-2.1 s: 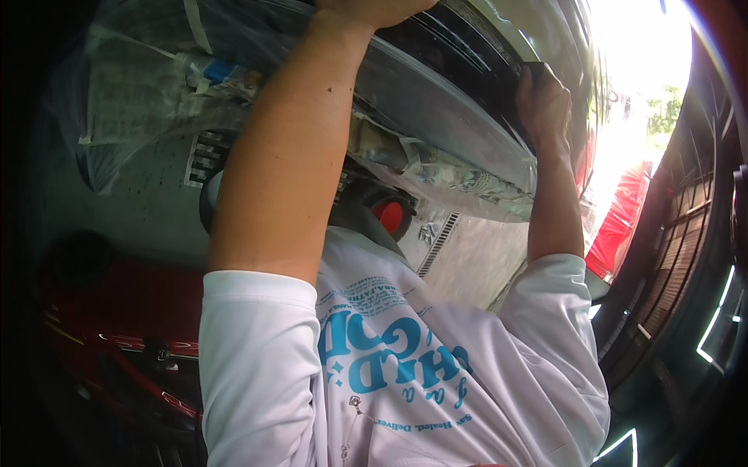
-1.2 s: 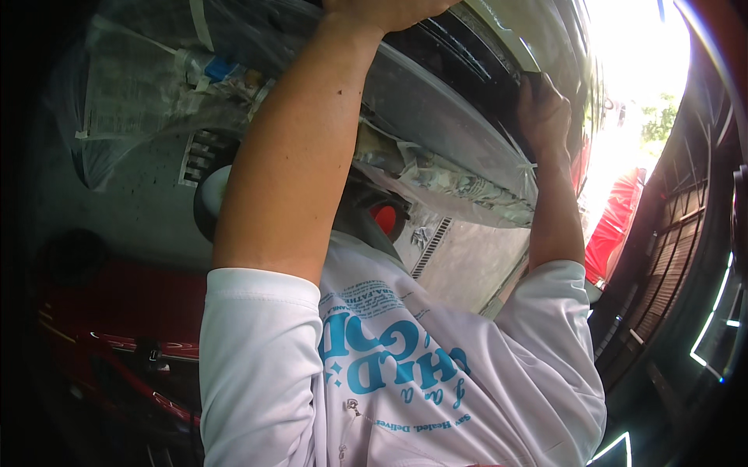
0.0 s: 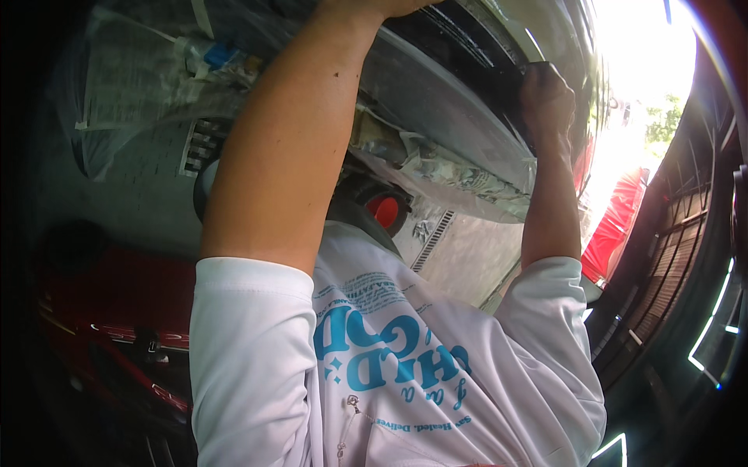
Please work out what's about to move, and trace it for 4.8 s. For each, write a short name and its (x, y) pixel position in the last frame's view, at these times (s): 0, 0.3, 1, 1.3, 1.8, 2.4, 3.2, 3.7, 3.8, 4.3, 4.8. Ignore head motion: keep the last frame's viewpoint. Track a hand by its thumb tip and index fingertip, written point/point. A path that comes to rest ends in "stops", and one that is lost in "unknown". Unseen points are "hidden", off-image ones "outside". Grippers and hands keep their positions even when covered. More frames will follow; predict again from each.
metal scraper with wooden handle: (536, 72) (537, 75) (540, 78) (541, 78) (552, 88) (561, 175) (542, 214) (486, 204) (476, 209) (394, 244) (411, 215)
left hand: outside outside outside outside outside outside (482, 133)/(472, 125) (467, 196)/(458, 204) (448, 197)/(442, 205) (183, 246)/(191, 244) (143, 257)/(142, 262)
right hand: (529, 70)/(535, 71) (530, 70)/(536, 72) (530, 71)/(539, 78) (530, 73)/(538, 74) (541, 82)/(545, 83) (571, 146)/(562, 151) (545, 210)/(546, 195) (483, 215)/(485, 184) (472, 220)/(473, 189) (401, 263)/(384, 205) (413, 235)/(398, 208)

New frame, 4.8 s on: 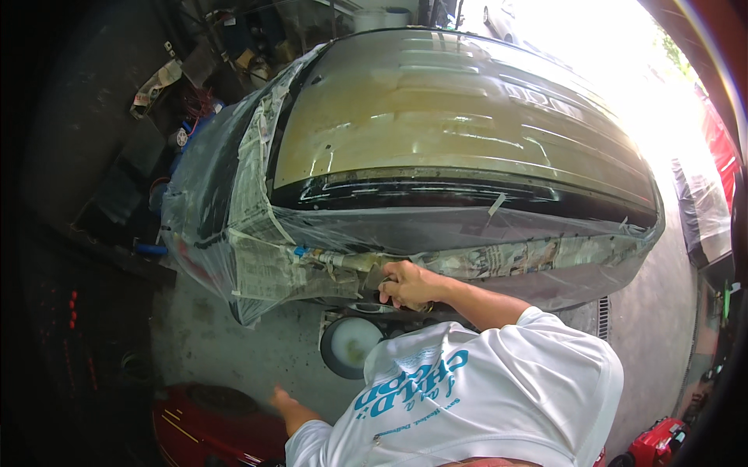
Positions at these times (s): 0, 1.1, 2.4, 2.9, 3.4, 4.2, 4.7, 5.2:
metal scraper with wooden handle: (383, 281) (492, 306) (377, 334) (381, 337) (430, 349) (475, 346) (437, 355) (391, 364)
black bucket of soapy water: (353, 347) (353, 347) (353, 344) (355, 347) (395, 352) (418, 349) stops
left hand: (277, 383)/(276, 391) (341, 178)/(333, 169) (335, 177)/(333, 179) unknown
right hand: (384, 289)/(380, 283) (479, 309)/(486, 313) (375, 338)/(374, 327) (381, 345)/(377, 329) (426, 356)/(426, 340) (468, 351)/(469, 340) (417, 384)/(421, 385) (392, 360)/(396, 363)

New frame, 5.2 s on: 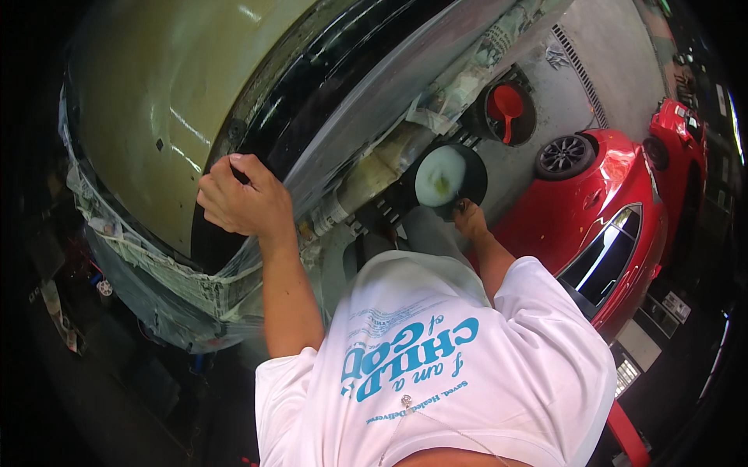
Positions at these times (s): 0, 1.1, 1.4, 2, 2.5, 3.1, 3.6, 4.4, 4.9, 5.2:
metal scraper with wooden handle: (457, 210) (492, 168) (503, 168) outside outside outside outside outside outside outside
left hand: (237, 155)/(233, 160) (225, 166)/(220, 169) (226, 161)/(220, 164) (233, 138)/(232, 148) stops
right hand: (456, 207)/(459, 204) (489, 164)/(486, 168) (497, 164)/(495, 168) (420, 7)/outside outside outside outside outside outside outside

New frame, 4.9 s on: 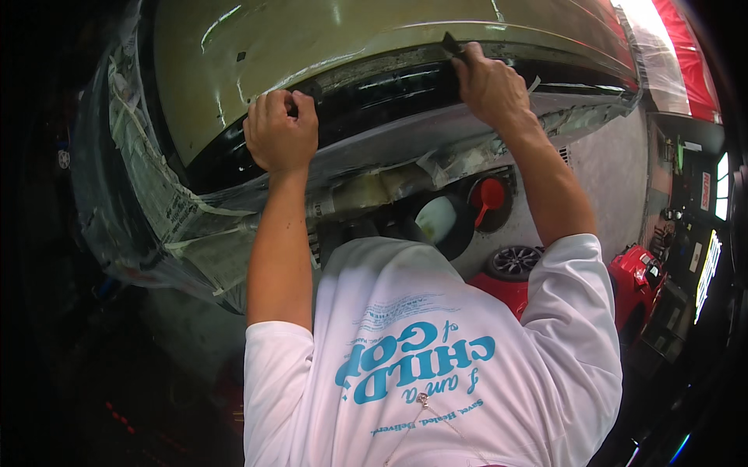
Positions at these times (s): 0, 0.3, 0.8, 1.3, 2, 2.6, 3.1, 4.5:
metal scraper with wooden handle: (458, 51) (499, 48) (555, 117) (441, 212) (385, 230) (368, 229) (367, 215) (454, 208)
left hand: (296, 93)/(290, 103) (293, 97)/(287, 107) (292, 92)/(284, 101) (403, 188)/(404, 185) (362, 212)/(362, 211) (165, 248)/(180, 248) (211, 274)/(209, 277) (279, 100)/(268, 98)
right hand: (464, 62)/(477, 56) (497, 55)/(508, 50) (544, 121)/(541, 127) (452, 207)/(438, 223) (383, 239)/(391, 250) (375, 237)/(367, 248) (372, 222)/(368, 239) (461, 221)/(454, 212)

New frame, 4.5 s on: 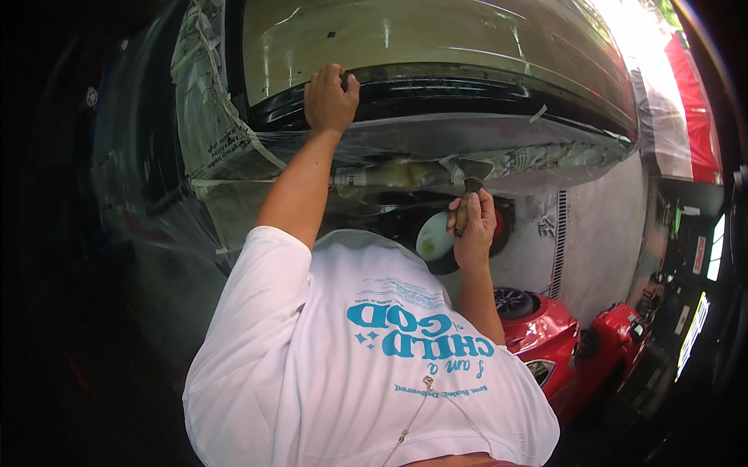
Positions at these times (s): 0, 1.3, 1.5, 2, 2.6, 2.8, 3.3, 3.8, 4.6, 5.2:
metal scraper with wooden handle: (471, 187) (482, 74) (467, 58) (483, 71) (477, 69) (476, 62) (479, 67) (478, 70) (477, 65) (465, 59)
right hand: (476, 196)/(470, 191) (480, 69)/(482, 65) (464, 55)/(470, 49) (485, 72)/(486, 67) (484, 68)/(486, 62) (480, 59)/(481, 53) (480, 60)/(481, 52) (479, 68)/(485, 63) (479, 59)/(481, 55) (471, 57)/(466, 51)

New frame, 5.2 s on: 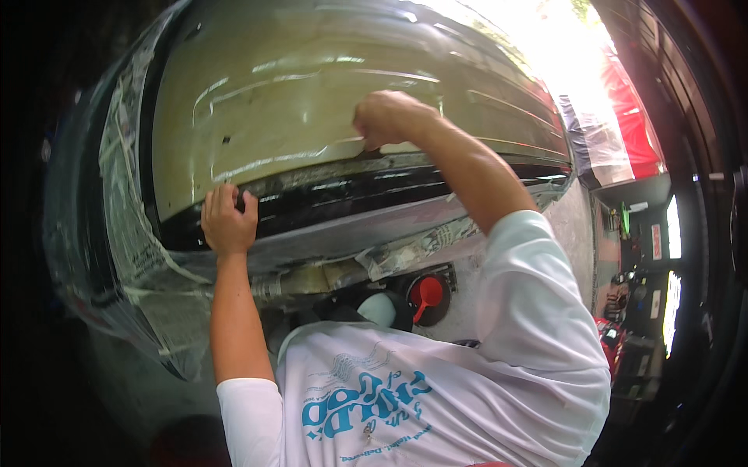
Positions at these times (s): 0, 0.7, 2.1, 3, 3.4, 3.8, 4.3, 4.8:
metal scraper with wooden handle: (369, 148) (384, 155) (371, 149) (374, 159) (366, 150) (371, 155) (360, 153) (367, 159)
right hand: (375, 145)/(371, 138) (396, 160)/(391, 155) (377, 145)/(379, 137) (378, 161)/(380, 152) (375, 149)/(378, 139) (376, 149)/(379, 143) (367, 149)/(372, 141) (373, 157)/(376, 147)

